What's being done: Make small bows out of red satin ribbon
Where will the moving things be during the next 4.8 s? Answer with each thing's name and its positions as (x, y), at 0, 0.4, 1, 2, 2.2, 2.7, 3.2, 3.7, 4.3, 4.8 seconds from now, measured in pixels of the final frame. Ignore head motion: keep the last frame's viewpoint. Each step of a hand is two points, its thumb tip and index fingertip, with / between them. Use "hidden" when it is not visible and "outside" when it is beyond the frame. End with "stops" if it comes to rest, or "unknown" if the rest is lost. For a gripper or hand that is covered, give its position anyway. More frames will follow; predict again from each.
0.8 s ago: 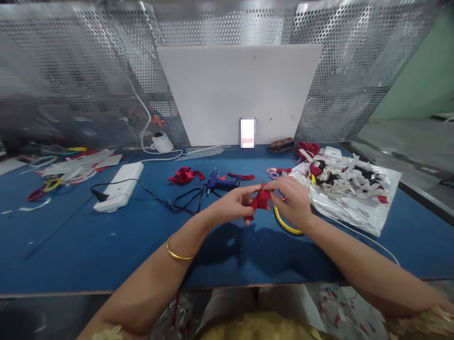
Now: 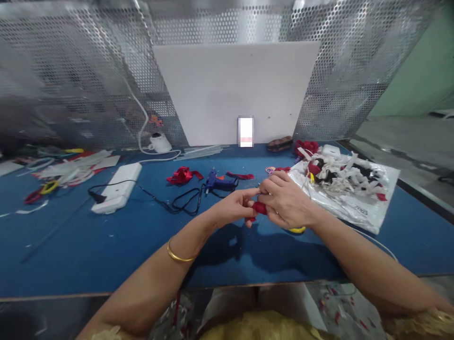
red satin ribbon bow: (259, 208) (257, 202) (258, 200) (257, 192) stops
left hand: (261, 217)/(273, 194) (259, 211)/(268, 186) (258, 210)/(269, 189) (257, 206)/(264, 193) (256, 205)/(265, 195) (255, 207)/(264, 181) (255, 205)/(261, 179) (253, 202)/(261, 181) (260, 207)/(268, 186) (257, 188)/(264, 193)
right hand: (266, 207)/(266, 206) (267, 202)/(260, 201) (259, 199)/(259, 198) (265, 193)/(263, 172) (259, 195)/(254, 191) (259, 194)/(257, 195) (263, 182)/(267, 188) (267, 185)/(267, 193) (260, 195)/(256, 198) (260, 199)/(253, 195)

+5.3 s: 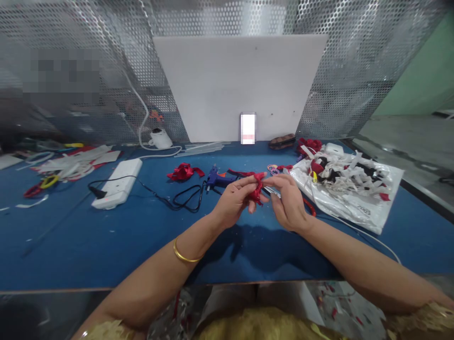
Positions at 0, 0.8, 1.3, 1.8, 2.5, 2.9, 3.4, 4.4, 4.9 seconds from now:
red satin ribbon bow: (258, 188) (253, 186) (255, 189) (257, 191) (260, 198) (259, 192) (258, 187) (260, 184) (258, 182)
left hand: (258, 184)/(265, 177) (255, 180)/(261, 172) (260, 184)/(265, 185) (260, 185)/(266, 191) (246, 173)/(263, 184) (260, 183)/(265, 190) (257, 183)/(259, 191) (260, 186)/(257, 189) (256, 184)/(250, 188)
right hand: (272, 196)/(265, 183) (260, 192)/(265, 197) (267, 183)/(267, 193) (266, 184)/(269, 193) (260, 208)/(252, 202) (263, 187)/(264, 191) (271, 178)/(273, 184) (269, 181)/(268, 179) (261, 187)/(263, 190)

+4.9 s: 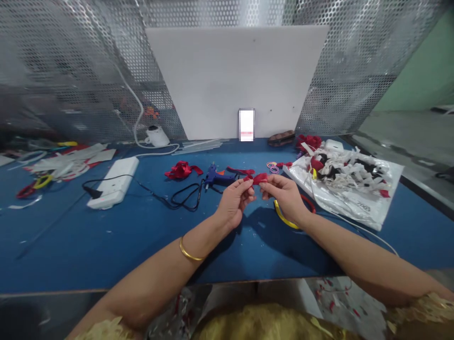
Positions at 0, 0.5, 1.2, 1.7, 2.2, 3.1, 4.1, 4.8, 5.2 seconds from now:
red satin ribbon bow: (258, 179) (254, 182) (256, 186) (258, 185) (255, 183) (257, 187) stops
left hand: (255, 182)/(250, 186) (259, 186)/(254, 190) (257, 184)/(255, 189) (260, 185)/(257, 190) (257, 186)/(252, 191) (259, 188)/(257, 190) (259, 186)/(258, 191) (259, 184)/(259, 194) (257, 186)/(257, 194)
right hand: (260, 185)/(262, 188) (260, 198)/(259, 200) (265, 184)/(269, 189) (262, 185)/(266, 190) (264, 187)/(264, 191) (262, 182)/(264, 186) (262, 189)/(257, 191) (262, 185)/(262, 190) (260, 186)/(261, 191)

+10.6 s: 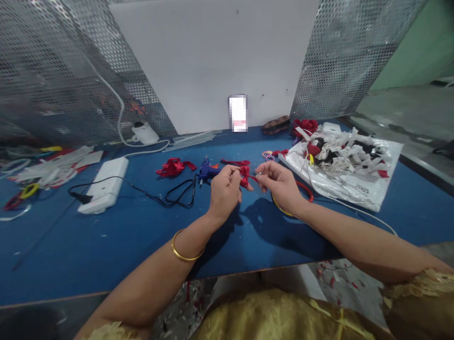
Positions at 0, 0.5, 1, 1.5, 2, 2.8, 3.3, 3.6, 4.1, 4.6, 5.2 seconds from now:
red satin ribbon bow: (245, 176) (253, 184) (258, 177) (251, 173) (253, 174) (249, 179) (247, 177) (248, 176) (241, 177) (243, 190) (242, 182)
left hand: (240, 171)/(243, 175) (251, 176)/(253, 180) (248, 177)/(251, 181) (245, 175)/(248, 179) (254, 178)/(249, 182) (246, 172)/(240, 178) (245, 171)/(240, 177) (249, 169)/(243, 176) (239, 170)/(237, 177) (242, 184)/(241, 193) (239, 180)/(237, 187)
right hand: (256, 177)/(257, 174) (256, 172)/(253, 178) (260, 167)/(261, 176) (254, 174)/(257, 177) (256, 173)/(259, 181) (256, 180)/(266, 190) (255, 179)/(263, 188) (257, 177)/(256, 181) (249, 173)/(253, 176) (249, 191)/(251, 199) (250, 185)/(249, 190)

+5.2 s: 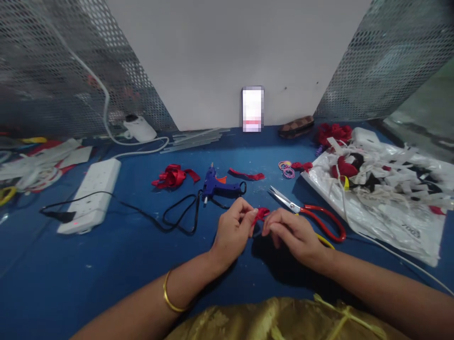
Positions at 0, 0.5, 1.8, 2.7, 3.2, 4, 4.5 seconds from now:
red satin ribbon bow: (261, 216) (267, 219) (270, 225) (266, 216) (266, 222) stops
left hand: (257, 212)/(253, 221) (262, 220)/(263, 228) (275, 252)/(269, 206) (263, 226)/(264, 203) (263, 226)/(261, 203) (264, 224)/(265, 229) (261, 219)/(261, 226)
right hand: (273, 225)/(270, 230) (265, 221)/(267, 225) (263, 233)/(263, 231) (271, 217)/(272, 226) (274, 221)/(273, 228) (266, 218)/(270, 227) (276, 225)/(270, 224)

